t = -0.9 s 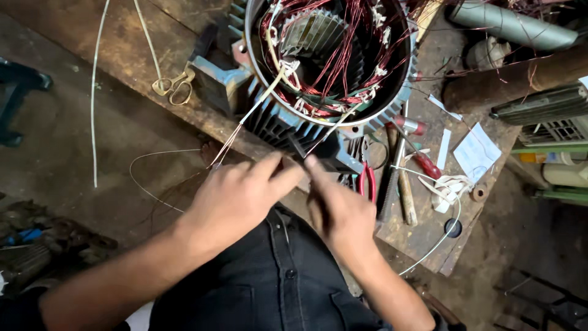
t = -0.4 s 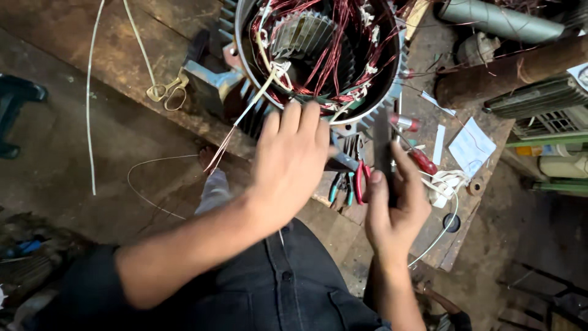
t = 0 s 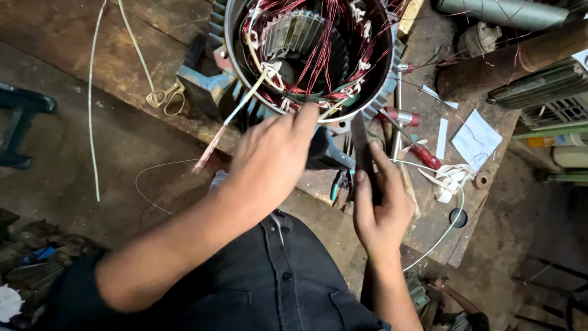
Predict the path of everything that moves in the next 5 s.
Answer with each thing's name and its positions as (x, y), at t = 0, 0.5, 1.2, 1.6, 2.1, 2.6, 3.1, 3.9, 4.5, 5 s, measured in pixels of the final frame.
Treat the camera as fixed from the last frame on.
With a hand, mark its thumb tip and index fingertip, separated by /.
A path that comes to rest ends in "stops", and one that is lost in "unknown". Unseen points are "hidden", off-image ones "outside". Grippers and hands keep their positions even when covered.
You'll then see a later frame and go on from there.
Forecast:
flat dark scraping blade: (364, 158) (309, 163) (329, 161) (341, 160) (327, 138) (328, 147) (315, 148) (371, 155) (380, 176) (380, 176)
thick white-sleeved copper wire lead: (226, 123) (226, 123) (226, 123) (226, 123) (226, 123) (226, 123) (226, 123) (226, 123) (229, 81) (304, 77)
thin white-sleeved copper wire lead: (326, 114) (314, 138) (310, 143) (311, 141) (321, 141) (320, 141) (312, 138) (317, 135) (315, 143) (319, 145)
left hand: (303, 136)/(308, 121) (274, 172)/(271, 169) (264, 205)/(269, 194) (289, 176)/(291, 172) (276, 205)/(270, 191) (266, 193)/(269, 183) (264, 200)/(267, 181) (146, 180)/(142, 170) (231, 118)/(243, 102) (324, 103)/(318, 77)
right hand: (362, 173)/(376, 148) (309, 185)/(306, 152) (308, 190)/(299, 156) (341, 178)/(346, 152) (329, 181)/(322, 146) (321, 174)/(323, 151) (319, 178)/(319, 146) (367, 153)/(373, 143) (302, 169)/(287, 160) (302, 164)/(292, 155)

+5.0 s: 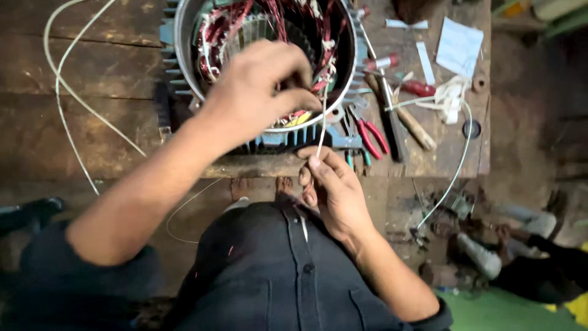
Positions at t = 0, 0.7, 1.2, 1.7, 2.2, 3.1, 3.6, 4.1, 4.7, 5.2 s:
thick white-sleeved copper wire lead: (294, 97) (304, 125) (317, 128) (304, 114) (311, 131) (305, 128) (305, 127) (303, 127) (302, 129) (296, 130)
thin white-sleeved copper wire lead: (322, 133) (307, 142) (308, 149) (308, 137) (316, 138) (315, 133) (320, 128) (318, 124) (317, 123) (313, 123)
left hand: (316, 103)/(299, 81) (310, 125)/(321, 111) (316, 131)/(322, 125) (320, 125)/(325, 122) (312, 123)/(326, 106) (317, 126)/(325, 104) (312, 127)/(321, 104) (314, 125)/(328, 95) stops
right hand: (317, 160)/(304, 156) (291, 161)/(281, 158) (294, 164)/(285, 164) (315, 141)/(321, 123) (323, 143)/(324, 140) (321, 160)/(325, 152) (311, 152)/(318, 148) (321, 142)/(325, 140) (324, 142)/(330, 141) (311, 176)/(317, 162)

